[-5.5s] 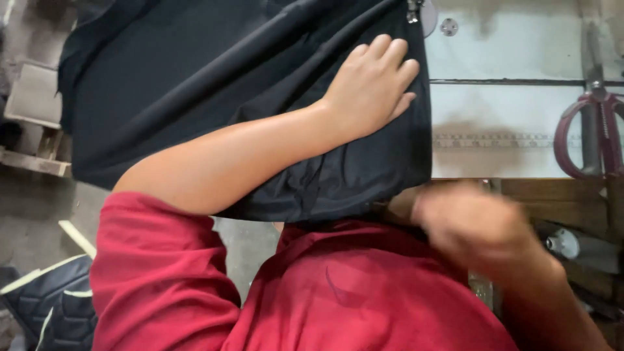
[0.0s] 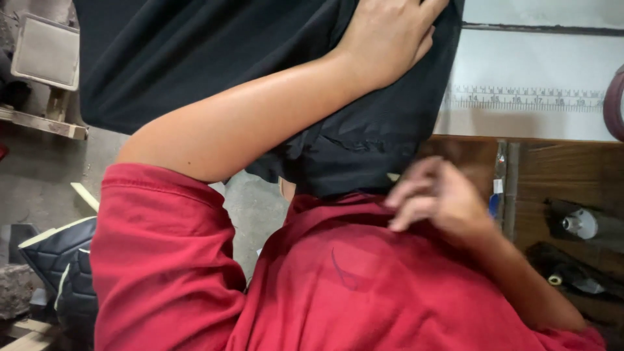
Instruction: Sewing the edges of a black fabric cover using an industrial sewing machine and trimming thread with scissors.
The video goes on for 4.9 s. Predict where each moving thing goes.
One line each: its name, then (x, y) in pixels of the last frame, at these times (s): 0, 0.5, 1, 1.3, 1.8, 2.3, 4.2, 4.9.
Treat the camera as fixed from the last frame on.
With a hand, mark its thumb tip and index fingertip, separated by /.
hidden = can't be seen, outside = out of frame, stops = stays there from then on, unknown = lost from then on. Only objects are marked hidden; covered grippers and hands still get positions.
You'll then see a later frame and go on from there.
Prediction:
black fabric cover: hidden (273, 55) (281, 45) (283, 44) (281, 48) (278, 48) outside (258, 17)
right hand: (403, 199)/(405, 180) (408, 170)/(409, 157) (450, 161)/(448, 152) (443, 168)/(452, 158) (442, 172)/(452, 166) (440, 176)/(451, 158) outside (540, 87)/(516, 91)

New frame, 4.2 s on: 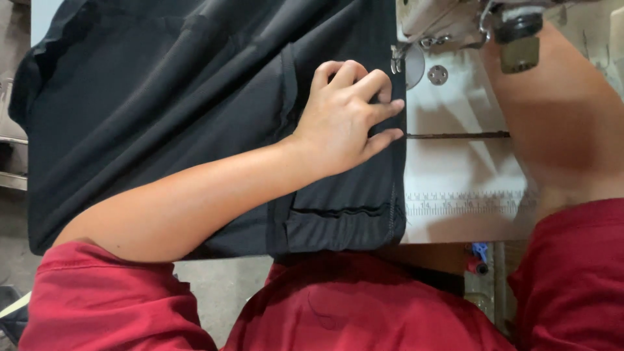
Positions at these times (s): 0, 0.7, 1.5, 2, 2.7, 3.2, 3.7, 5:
black fabric cover: (215, 117) (209, 122) (210, 151) (208, 147) (220, 155) (209, 145) (208, 137) (198, 137)
left hand: (398, 132)/(400, 102) (389, 107)/(371, 101) (385, 152)/(377, 147) (390, 161)/(373, 156) (390, 182)/(400, 152) (381, 181)/(388, 178) (379, 160)/(376, 152) (341, 69)/(357, 68)
right hand: (457, 14)/(441, 1) (493, 161)/(473, 162) (356, 247)/(354, 240) (334, 238)/(336, 253) (413, 299)/(429, 308) (392, 191)/(409, 173) (398, 177)/(413, 180) (381, 169)/(397, 168)

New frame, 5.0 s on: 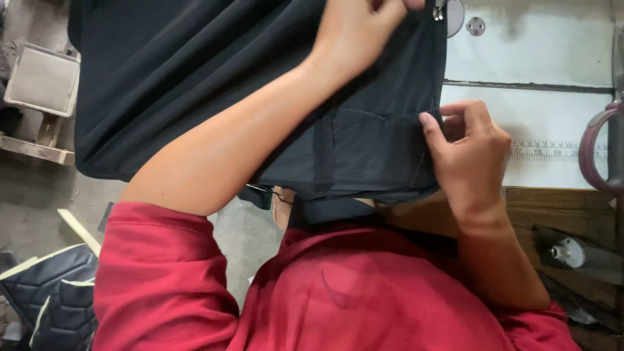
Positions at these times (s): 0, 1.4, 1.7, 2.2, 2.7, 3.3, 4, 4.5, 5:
black fabric cover: (249, 73) (264, 50) (261, 35) (256, 4) (256, 75) (270, 72) (263, 59) stops
left hand: (401, 7)/(417, 6) (433, 79)/(435, 47) (434, 42)/(419, 27) (424, 30)/(409, 9) (390, 101)/(397, 106) (427, 76)/(421, 70) (428, 134)/(413, 136) (419, 117)/(428, 96) (418, 135)/(418, 131)
right hand: (426, 116)/(443, 115) (428, 126)/(427, 111) (432, 95)/(430, 71) (438, 102)/(436, 57) (432, 127)/(448, 130) (457, 181)/(457, 163) (472, 97)/(471, 90) (458, 103)/(466, 94) (441, 104)/(451, 110)

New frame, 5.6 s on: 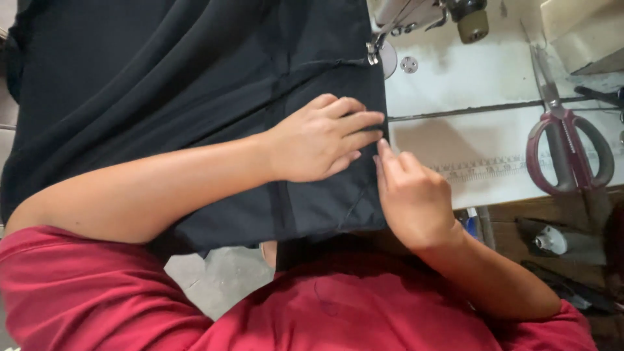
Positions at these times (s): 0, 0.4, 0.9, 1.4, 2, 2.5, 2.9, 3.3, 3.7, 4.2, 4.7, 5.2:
black fabric cover: (205, 102) (208, 97) (203, 63) (254, 157) (225, 176) (169, 124) (213, 144) (217, 154) (214, 146) (202, 133) (207, 134) (203, 136)
left hand: (362, 153)/(381, 134) (363, 134)/(377, 114) (365, 85)/(375, 71) (182, 115)/(155, 109) (16, 182)/(13, 175) unknown
right hand: (380, 162)/(383, 142) (380, 143)/(381, 126) (381, 103)/(375, 93) (407, 145)/(409, 129) (414, 181)/(394, 181) (405, 215)/(397, 223) (355, 244)/(353, 227) (415, 287)/(414, 296) (385, 252)/(372, 245) (398, 144)/(400, 148) (395, 175)/(398, 150) (397, 190)/(394, 184)

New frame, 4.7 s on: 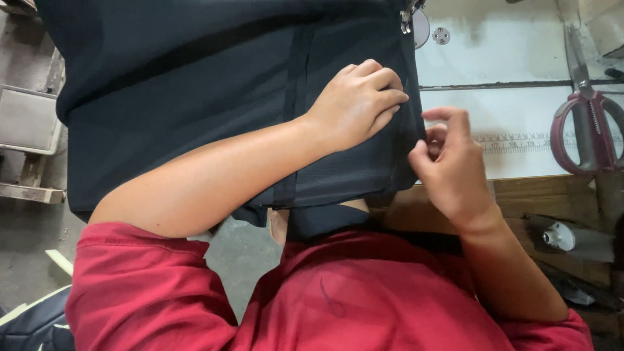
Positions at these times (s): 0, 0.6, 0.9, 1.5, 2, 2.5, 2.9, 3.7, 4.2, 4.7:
black fabric cover: (239, 93) (233, 95) (232, 99) (237, 96) (240, 75) (238, 63) (238, 32) (241, 104) (241, 89) (241, 79)
left hand: (399, 106)/(404, 99) (405, 120)/(403, 108) (402, 115)/(399, 108) (413, 117)/(411, 83) (405, 121)/(406, 102) (410, 67)/(406, 58) (399, 47)/(392, 33) (400, 133)/(391, 115) (405, 150)/(397, 151) (392, 106)/(405, 94)
right hand: (419, 144)/(424, 119) (418, 160)/(415, 154) (396, 149)/(392, 144) (407, 157)/(410, 148) (404, 152)/(407, 140) (406, 100)/(411, 104) (408, 79)/(406, 73) (444, 144)/(430, 125) (409, 106)/(415, 98) (410, 126)/(411, 121)

